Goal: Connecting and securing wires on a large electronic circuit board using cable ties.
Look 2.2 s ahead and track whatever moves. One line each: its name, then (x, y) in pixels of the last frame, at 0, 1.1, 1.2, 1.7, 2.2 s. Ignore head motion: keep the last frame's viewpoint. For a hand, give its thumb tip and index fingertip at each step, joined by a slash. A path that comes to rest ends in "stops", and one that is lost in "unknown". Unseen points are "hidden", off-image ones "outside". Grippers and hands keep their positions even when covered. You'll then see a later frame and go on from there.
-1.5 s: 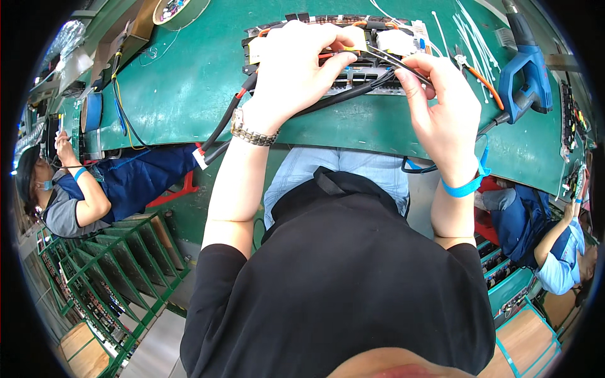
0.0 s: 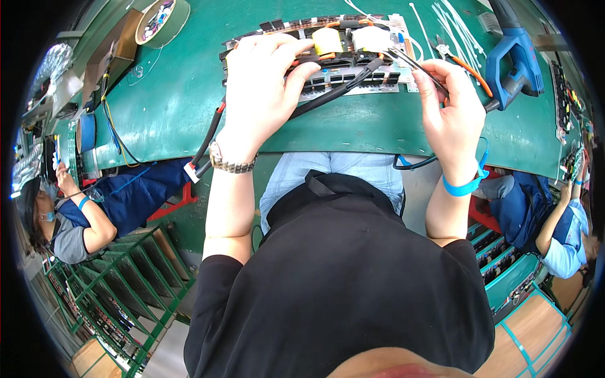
metal tweezers: (420, 69) (469, 86) (478, 81) (473, 62) (455, 71)
left hand: (312, 66)/(311, 46) (371, 68)/(362, 64) (372, 67)/(363, 63) (371, 65)/(371, 60) (318, 107)/(294, 68)
right hand: (415, 74)/(421, 63) (434, 80)/(441, 73) (444, 78)/(450, 70) (457, 57)/(468, 54) (511, 71)/(511, 82)

